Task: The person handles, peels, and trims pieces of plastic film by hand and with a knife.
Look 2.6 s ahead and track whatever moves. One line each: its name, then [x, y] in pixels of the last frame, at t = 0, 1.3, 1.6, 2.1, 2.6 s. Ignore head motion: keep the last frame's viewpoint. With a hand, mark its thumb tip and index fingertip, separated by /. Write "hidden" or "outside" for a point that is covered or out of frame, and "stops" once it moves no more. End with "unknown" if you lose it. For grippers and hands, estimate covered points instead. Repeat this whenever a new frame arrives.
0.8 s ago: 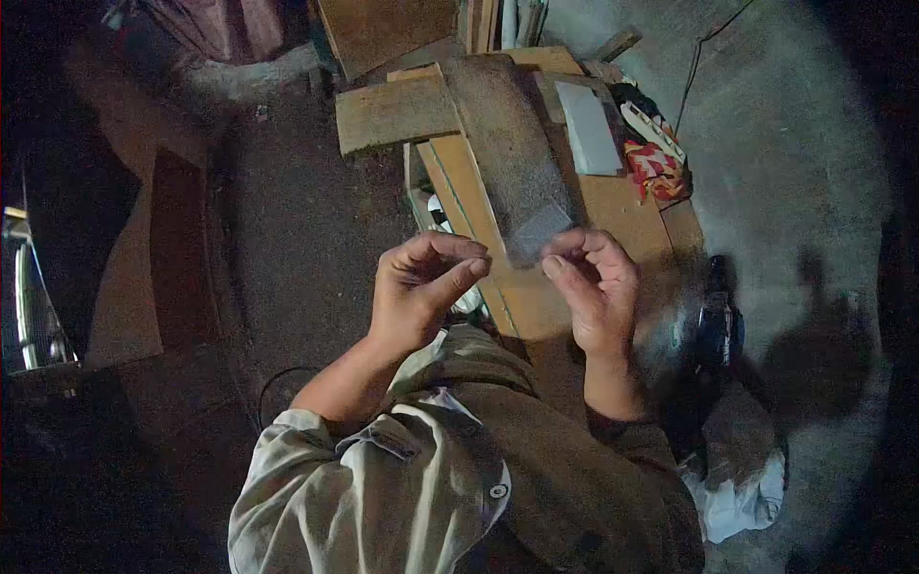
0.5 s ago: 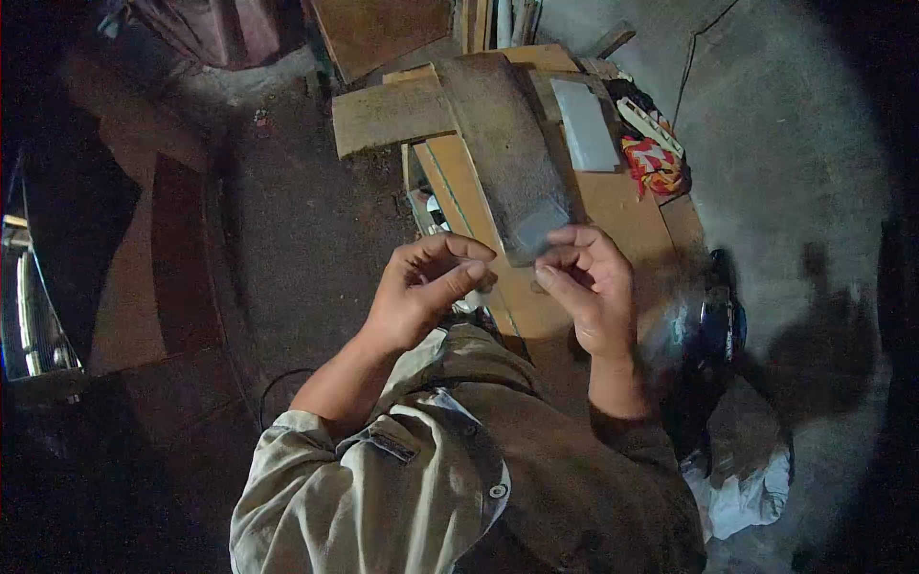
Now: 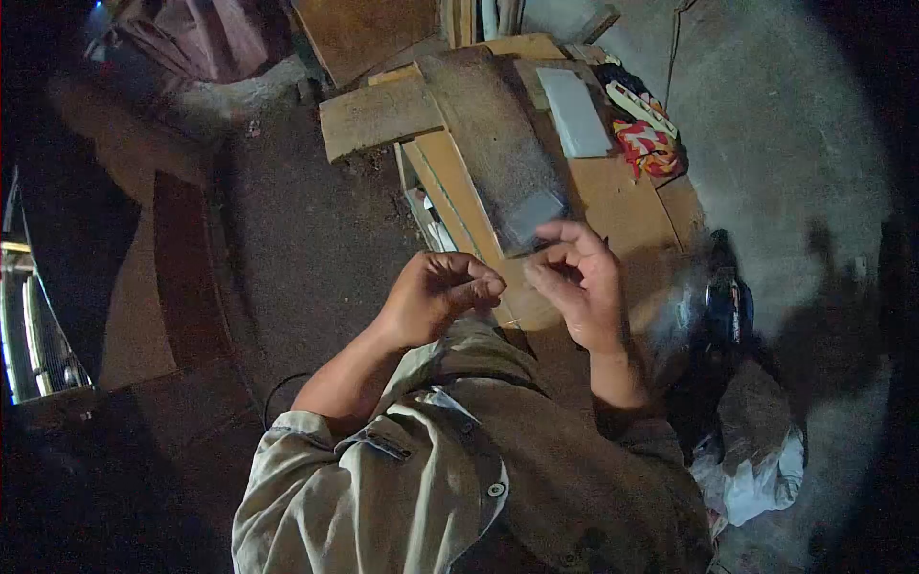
clear plastic film piece: [508, 294] [468, 285] [461, 287] [481, 308] [470, 351]
dark-bladed knife: hidden [568, 322] [567, 315] [555, 304] [576, 274]
left hand: [498, 286]/[496, 291] [469, 242]/[472, 255] [458, 240]/[463, 256] [489, 282]/[489, 285] [487, 324]/[493, 323]
right hand: [535, 271]/[542, 234] [593, 361]/[602, 335] [592, 352]/[601, 329] [581, 340]/[591, 318] [599, 311]/[609, 286]

